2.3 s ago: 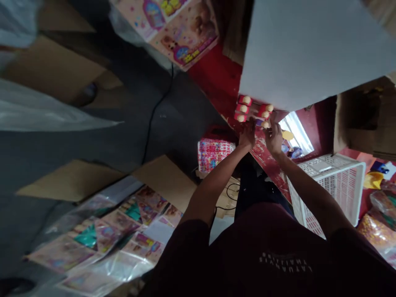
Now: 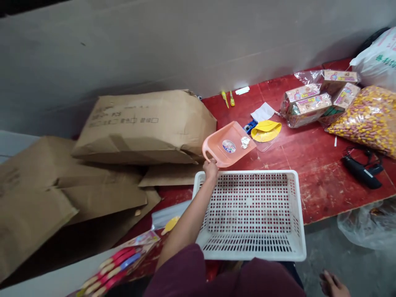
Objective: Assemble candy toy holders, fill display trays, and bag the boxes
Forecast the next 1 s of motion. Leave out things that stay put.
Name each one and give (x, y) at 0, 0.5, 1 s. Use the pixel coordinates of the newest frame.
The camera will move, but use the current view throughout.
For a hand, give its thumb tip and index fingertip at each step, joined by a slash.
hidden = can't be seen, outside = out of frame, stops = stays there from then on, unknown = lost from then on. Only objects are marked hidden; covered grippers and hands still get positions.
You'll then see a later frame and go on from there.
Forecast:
pink plastic scoop: (275, 176) (306, 206) (382, 295)
right hand: (322, 268)/(322, 271) (346, 283)/(326, 266) outside

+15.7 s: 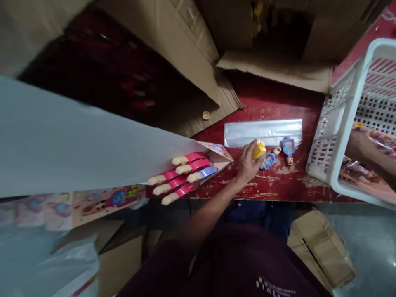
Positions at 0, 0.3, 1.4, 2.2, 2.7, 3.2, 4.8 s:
yellow toy holder: (259, 150) (247, 198) (237, 287) (249, 263) (213, 273) (102, 238) (171, 198)
candy tube with yellow cap: hidden (365, 190) outside (259, 265) (248, 257) hidden hidden
left hand: (263, 156)/(256, 140) (252, 190)/(263, 176) outside/(258, 278) (246, 255)/(254, 246) (221, 267)/(230, 236) (142, 201)/(135, 184) (180, 185)/(189, 172)
right hand: (335, 137)/(340, 143) (372, 214)/(372, 189) outside (256, 267)/(262, 276) (244, 268)/(247, 252) (232, 221)/(240, 200) (251, 218)/(256, 204)

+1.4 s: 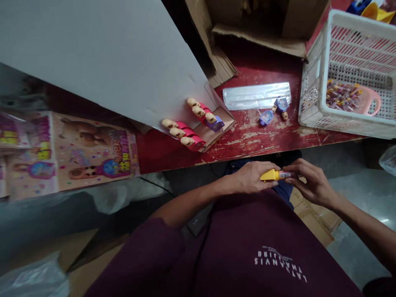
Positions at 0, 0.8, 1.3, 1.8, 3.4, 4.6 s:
yellow toy holder: (269, 175) (271, 173) (252, 159) (170, 110) (195, 123) hidden
candy tube with yellow cap: (286, 174) (280, 170) (271, 161) hidden hidden hidden
left hand: (278, 184)/(281, 175) (266, 174)/(271, 169) (253, 166)/(253, 149) (173, 115)/(166, 96) (194, 128)/(200, 118) (254, 9)/(252, 9)
right hand: (288, 181)/(282, 172) (278, 167)/(282, 182) (271, 163)/(268, 164) (250, 145)/(251, 137) (261, 158)/(262, 153) (357, 97)/(357, 97)

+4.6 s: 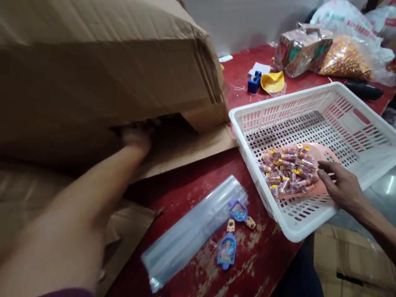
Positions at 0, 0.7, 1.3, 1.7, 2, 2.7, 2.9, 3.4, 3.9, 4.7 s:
yellow toy holder: hidden hidden (213, 171) (228, 201) (213, 212) stops
candy tube with yellow cap: hidden hidden hidden (268, 247) outside outside outside outside outside outside
candy tube with yellow cap: hidden hidden (260, 260) (263, 271) (263, 274) (261, 280) stops
right hand: (317, 169)/(314, 162) (295, 155)/(291, 153) (266, 256)/(257, 239) (270, 258)/(266, 239) outside/(297, 291) outside outside outside outside outside

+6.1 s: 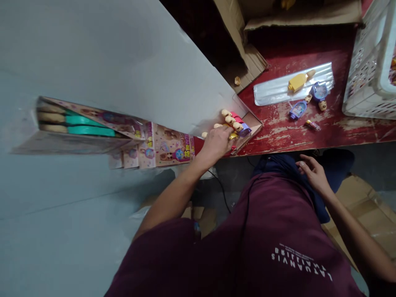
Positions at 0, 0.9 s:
left hand: (232, 138)/(234, 135) (230, 136)/(230, 125)
right hand: (299, 162)/(300, 156) (310, 132)/(312, 124)

